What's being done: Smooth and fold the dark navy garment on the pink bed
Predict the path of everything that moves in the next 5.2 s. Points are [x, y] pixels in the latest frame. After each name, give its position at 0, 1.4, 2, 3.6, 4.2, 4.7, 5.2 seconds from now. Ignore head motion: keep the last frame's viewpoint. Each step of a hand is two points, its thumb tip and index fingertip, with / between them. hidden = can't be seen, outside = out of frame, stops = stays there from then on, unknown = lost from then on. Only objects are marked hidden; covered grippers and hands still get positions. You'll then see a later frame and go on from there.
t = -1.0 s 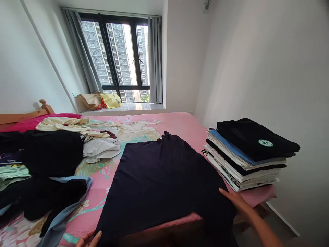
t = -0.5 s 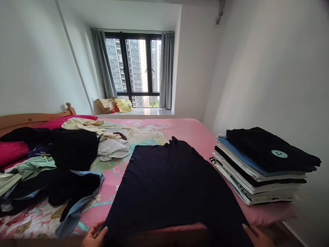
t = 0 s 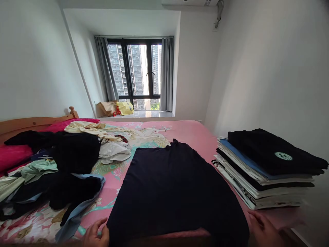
dark navy shirt: [174, 191] [174, 190] [171, 191] [172, 190] [166, 183] [165, 179] [165, 177]
left hand: [108, 222]/[111, 216] [124, 214]/[122, 202] [119, 207]/[112, 216] [119, 211]/[115, 214] [124, 190]/[122, 196] [126, 182]/[125, 188] [125, 180]/[125, 184]
right hand: [247, 212]/[243, 208] [222, 204]/[227, 194] [223, 204]/[227, 195] unknown

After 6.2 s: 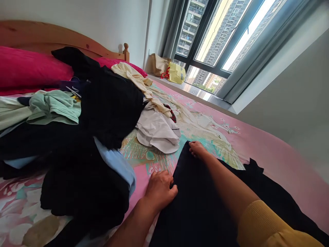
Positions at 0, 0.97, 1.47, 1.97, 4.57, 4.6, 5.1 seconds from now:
dark navy shirt: [221, 209] [239, 234] outside outside outside outside outside
left hand: [174, 185]/[171, 189] [171, 180]/[171, 182] [176, 215]/[165, 207] outside outside outside outside/[198, 239]
right hand: [189, 142]/[189, 143] outside/[162, 218] outside unknown

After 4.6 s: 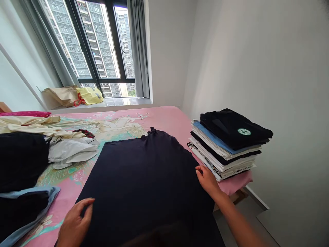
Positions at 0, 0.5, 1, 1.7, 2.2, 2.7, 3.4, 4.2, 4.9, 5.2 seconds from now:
dark navy shirt: [147, 185] [147, 179] [148, 179] [144, 182] [143, 181] [142, 180] [144, 175] stops
left hand: [91, 206]/[91, 202] [110, 192]/[108, 186] [110, 192]/[109, 187] [113, 194]/[108, 184] unknown
right hand: [198, 170]/[197, 169] [187, 152]/[187, 149] [186, 153]/[187, 152] [170, 159]/[169, 153] [172, 161]/[174, 155] [171, 159]/[173, 153] unknown

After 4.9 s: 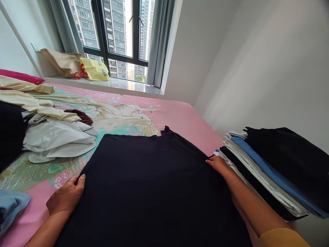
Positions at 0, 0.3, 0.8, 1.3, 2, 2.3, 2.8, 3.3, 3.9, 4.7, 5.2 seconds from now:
dark navy shirt: [152, 191] [152, 191] [151, 191] [152, 190] [150, 191] [150, 192] [149, 190] [150, 179] [146, 175] [146, 170] [145, 170]
left hand: [86, 174]/[81, 181] [86, 174]/[80, 181] [85, 174]/[81, 183] [84, 175]/[81, 183] [85, 174]/[81, 183] [85, 174]/[81, 184] [84, 175]/[80, 180] [128, 165]/[127, 155] [112, 137]/[107, 133] [107, 137]/[107, 135] [108, 134]/[104, 130]
right hand: [202, 161]/[206, 164] [203, 156]/[204, 165] [201, 163]/[200, 165] [197, 164]/[196, 170] [199, 163]/[199, 169] [202, 163]/[205, 157] [171, 169]/[171, 159] [166, 159]/[164, 151] [174, 138]/[174, 137] [176, 132]/[178, 129] [156, 146]/[153, 143]

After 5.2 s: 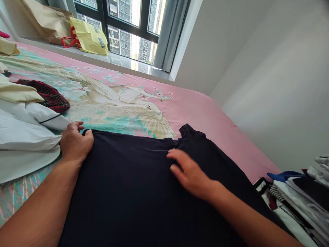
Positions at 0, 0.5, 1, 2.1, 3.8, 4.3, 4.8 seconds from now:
dark navy shirt: [154, 200] [155, 200] [154, 203] [156, 201] [149, 225] [149, 225] [154, 229]
left hand: [92, 128]/[84, 120] [94, 135]/[97, 131] [118, 139]/[121, 130] [120, 140]/[120, 128] outside/[166, 238] unknown
right hand: [177, 162]/[172, 153] [182, 140]/[183, 139] [162, 160]/[161, 148] [239, 159]/[238, 166] [243, 218]/[237, 190] outside outside

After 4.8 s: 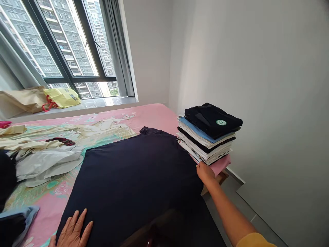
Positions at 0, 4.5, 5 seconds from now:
dark navy shirt: [139, 184] [143, 166] [138, 177]
left hand: [85, 236]/[90, 208] [68, 213]/[64, 221] [53, 241]/outside

